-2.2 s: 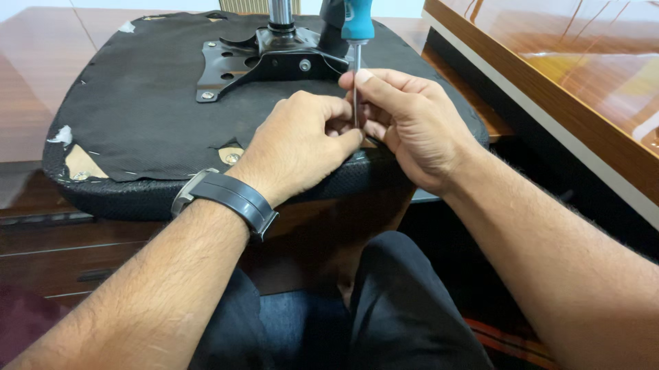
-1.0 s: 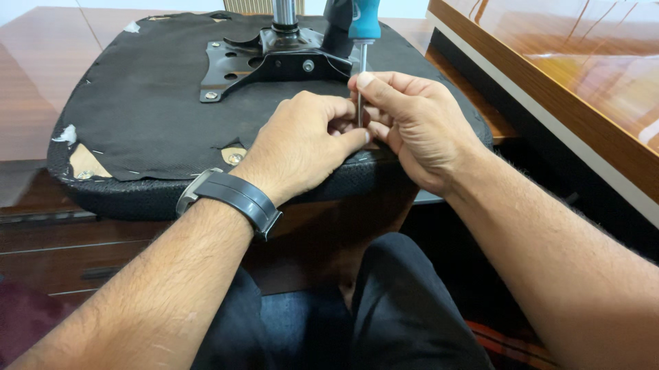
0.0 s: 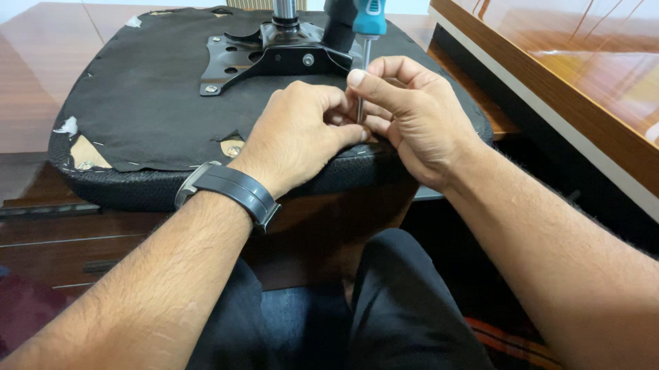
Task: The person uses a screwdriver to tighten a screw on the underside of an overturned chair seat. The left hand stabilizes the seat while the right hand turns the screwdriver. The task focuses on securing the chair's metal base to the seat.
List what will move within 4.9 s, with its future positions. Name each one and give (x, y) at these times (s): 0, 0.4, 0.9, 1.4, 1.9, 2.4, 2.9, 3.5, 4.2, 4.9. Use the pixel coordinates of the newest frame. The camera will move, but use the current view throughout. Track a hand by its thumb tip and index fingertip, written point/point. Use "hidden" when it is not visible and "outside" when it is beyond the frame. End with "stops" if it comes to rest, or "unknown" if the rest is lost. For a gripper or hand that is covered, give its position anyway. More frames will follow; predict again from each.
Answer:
teal-handled screwdriver: (367, 48) (362, 48) (363, 47) (369, 48) (362, 48) (371, 47) (372, 45) (368, 45) (394, 52) (374, 44)
right hand: (360, 75)/(369, 77) (370, 73)/(353, 79) (361, 77)/(357, 83) (363, 75)/(366, 80) (362, 74)/(353, 73) (373, 70)/(354, 73) (368, 72)/(368, 78) (365, 75)/(364, 82) (368, 76)/(374, 74) (368, 66)/(354, 85)

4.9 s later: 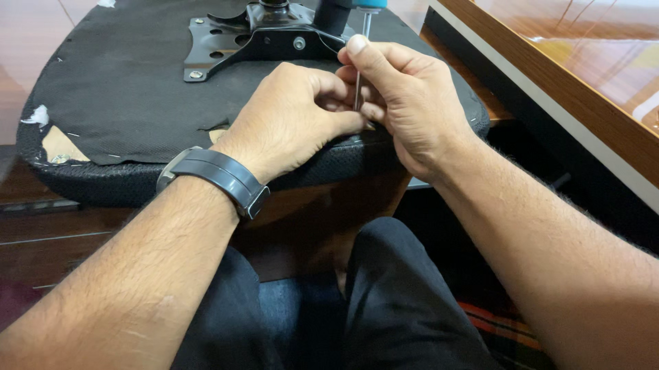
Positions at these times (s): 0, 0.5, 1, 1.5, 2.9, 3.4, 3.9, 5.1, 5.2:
teal-handled screwdriver: (367, 24) (361, 26) (359, 24) (358, 24) (365, 29) (354, 30) (356, 27) (366, 24) (364, 24)
left hand: (361, 119)/(354, 114) (357, 117)/(358, 113) (365, 118)/(357, 105) (364, 121)/(355, 104) (360, 111)/(364, 102) (364, 110)/(354, 107) (363, 110)/(347, 118) (358, 120)/(355, 106) (358, 119)/(353, 108)
right hand: (360, 47)/(346, 69) (365, 54)/(341, 61) (351, 59)/(352, 61) (361, 54)/(347, 64) (381, 40)/(348, 49) (348, 53)/(348, 67) (360, 51)/(345, 63) (367, 50)/(351, 58) (363, 51)/(353, 63)

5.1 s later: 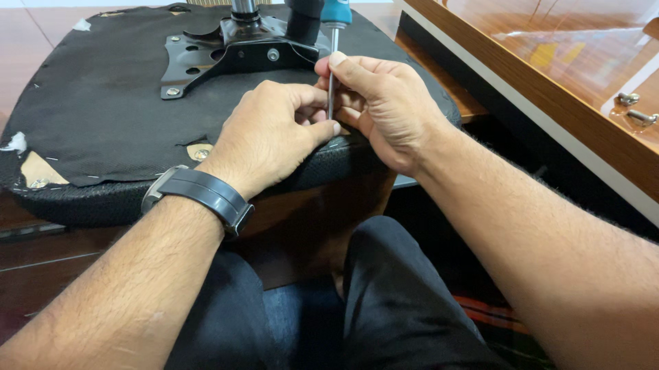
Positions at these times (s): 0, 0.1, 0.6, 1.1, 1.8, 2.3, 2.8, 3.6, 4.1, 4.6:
teal-handled screwdriver: (335, 38) (333, 38) (332, 41) (331, 38) (335, 39) (334, 37) (328, 38) (335, 39) (338, 38) (348, 41)
left hand: (335, 129)/(332, 115) (334, 129)/(330, 118) (331, 127)/(330, 113) (333, 126)/(323, 122) (340, 119)/(323, 123) (335, 119)/(328, 111) (337, 116)/(327, 113) (337, 122)/(325, 115) stops
right hand: (338, 63)/(323, 71) (334, 64)/(325, 75) (326, 62)/(332, 78) (332, 57)/(328, 81) (327, 67)/(335, 76) (330, 62)/(320, 67) (331, 66)/(323, 71) (326, 66)/(332, 71) (339, 58)/(322, 63) (330, 63)/(342, 69)

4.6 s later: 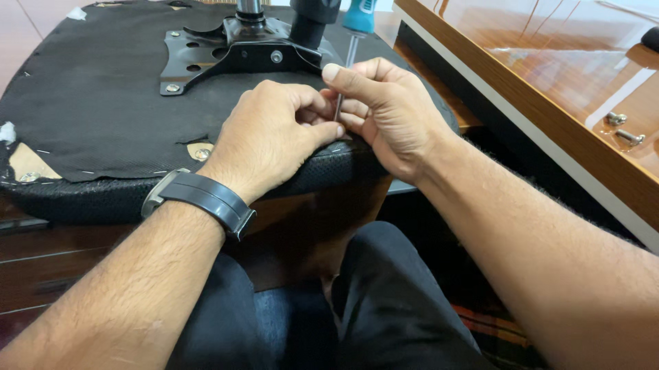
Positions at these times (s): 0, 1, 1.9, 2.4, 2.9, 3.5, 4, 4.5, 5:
teal-handled screwdriver: (353, 46) (347, 46) (340, 47) (337, 47) (342, 46) (334, 51) (339, 46) stops
right hand: (335, 67)/(345, 74) (326, 62)/(340, 70) (343, 66)/(320, 74) (339, 70)/(325, 74) (339, 69)/(348, 80) (340, 67)/(329, 73) (347, 61)/(323, 73) (339, 69)/(329, 78) (344, 68)/(322, 69)

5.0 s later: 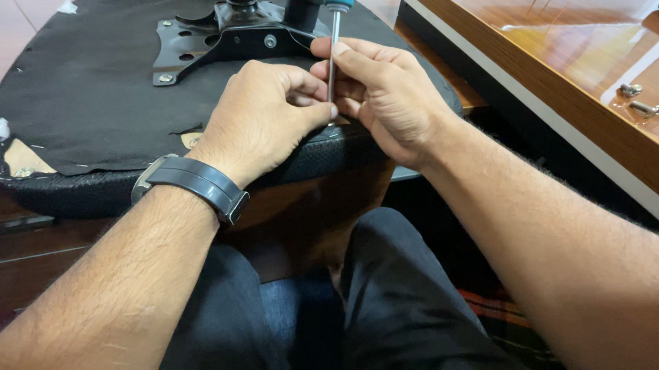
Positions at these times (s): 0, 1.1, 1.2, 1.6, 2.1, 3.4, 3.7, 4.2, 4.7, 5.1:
right hand: (340, 47)/(317, 50) (329, 56)/(340, 64) (329, 54)/(340, 65) (332, 43)/(314, 64) (336, 38)/(322, 58) (341, 39)/(321, 56) (326, 49)/(328, 56) (343, 48)/(317, 43) (324, 50)/(326, 57) (335, 42)/(315, 58)

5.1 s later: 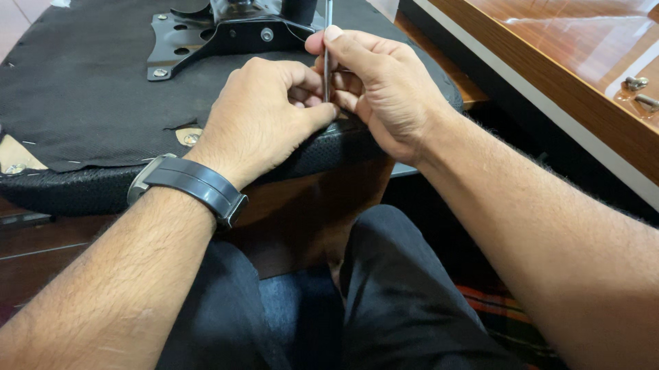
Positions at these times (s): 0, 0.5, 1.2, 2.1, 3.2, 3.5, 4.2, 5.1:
right hand: (333, 34)/(312, 51) (340, 33)/(312, 45) (318, 43)/(319, 57) (319, 45)/(322, 65) (327, 40)/(313, 56) (326, 37)/(317, 59) (319, 31)/(324, 49) (322, 33)/(331, 46)

